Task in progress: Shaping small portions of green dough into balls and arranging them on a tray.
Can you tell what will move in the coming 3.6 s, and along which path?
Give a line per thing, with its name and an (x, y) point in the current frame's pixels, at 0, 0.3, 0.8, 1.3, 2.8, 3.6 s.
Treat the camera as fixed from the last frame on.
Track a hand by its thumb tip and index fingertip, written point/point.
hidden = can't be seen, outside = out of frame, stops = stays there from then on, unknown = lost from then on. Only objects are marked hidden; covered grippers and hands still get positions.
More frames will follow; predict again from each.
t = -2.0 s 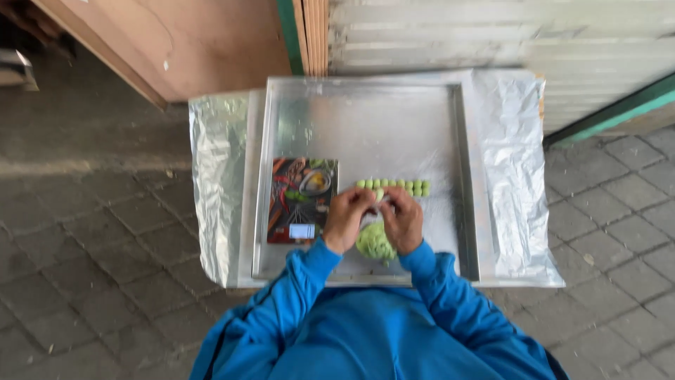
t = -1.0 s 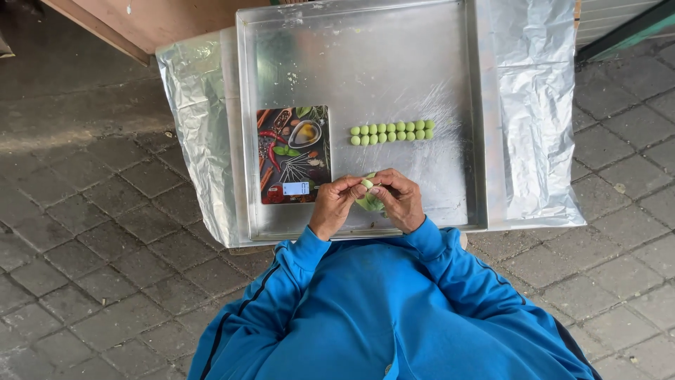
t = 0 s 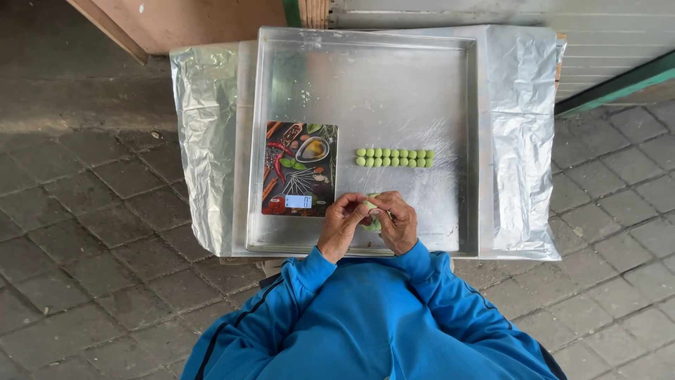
left hand: (367, 206)/(370, 203) (367, 204)/(369, 199) (365, 205)/(371, 208) (376, 208)/(378, 211) (327, 206)/(362, 165) (349, 211)/(377, 163)
right hand: (375, 205)/(373, 193) (379, 201)/(377, 194) (375, 207)/(371, 202) (388, 207)/(382, 198) (368, 223)/(390, 159) (389, 235)/(421, 174)

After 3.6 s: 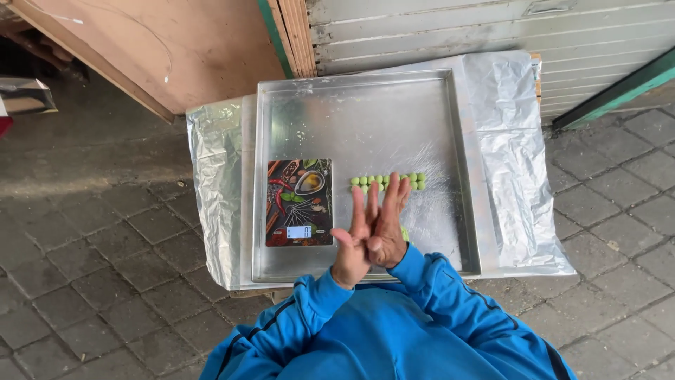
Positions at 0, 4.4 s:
right hand: (369, 252)/(392, 192) (360, 249)/(366, 195)

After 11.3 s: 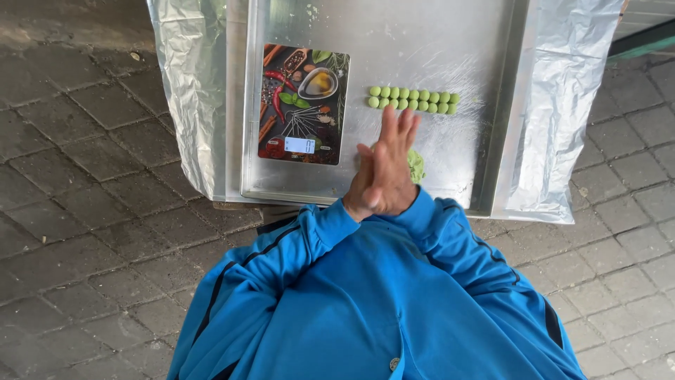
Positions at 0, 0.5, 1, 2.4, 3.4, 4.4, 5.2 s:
left hand: (357, 143)/(389, 114) (367, 172)/(390, 133) (358, 181)/(376, 128) (351, 136)/(396, 113) (336, 141)/(377, 104) (323, 143)/(363, 101) (349, 173)/(377, 116)
right hand: (379, 180)/(393, 114) (380, 179)/(387, 106) (387, 175)/(399, 110) (371, 200)/(375, 150) (367, 195)/(379, 131) (340, 233)/(330, 175) (356, 206)/(351, 146)

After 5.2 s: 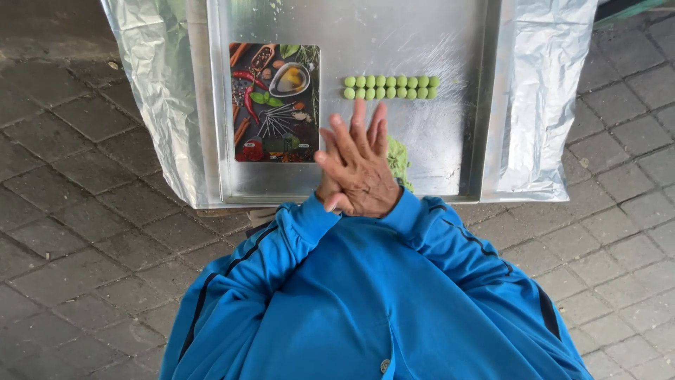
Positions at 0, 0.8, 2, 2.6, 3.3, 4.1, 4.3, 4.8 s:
small green dough ball: hidden (360, 168) hidden (430, 85) stops
small green dough piece: hidden hidden hidden hidden hidden (401, 169) (379, 176) (280, 122)
left hand: (322, 169)/(345, 106) (308, 123)/(361, 98) (291, 139)/(333, 112) (372, 175)/(382, 156) (376, 174)/(375, 175) (394, 176)/(400, 154) (375, 173)/(379, 166) (271, 121)/(271, 117)
right hand: (333, 201)/(321, 140) (352, 175)/(359, 155) (444, 93)/(435, 82) (394, 168)/(394, 155) (405, 154)/(404, 150) (407, 172)/(415, 158) (394, 169)/(392, 165) (409, 171)/(413, 168)

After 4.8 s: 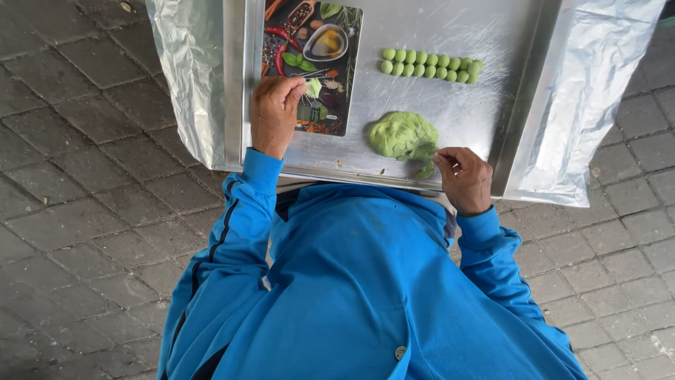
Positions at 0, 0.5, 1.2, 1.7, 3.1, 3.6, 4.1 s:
small green dough piece: (313, 88) (305, 75) (305, 75) (305, 75) (401, 151) (405, 158) (408, 165)
left hand: (304, 85)/(303, 81) (280, 85)/(281, 74) (288, 81)/(289, 69) (296, 71)/(294, 56) (392, 149)/(394, 150) (405, 161)/(407, 149) (409, 158)/(407, 162)
right hand: (437, 157)/(441, 155) (430, 145)/(433, 142) (428, 145)/(430, 139) (429, 141)/(432, 137) (401, 155)/(405, 144) (413, 153)/(405, 154) (406, 173)/(406, 159)

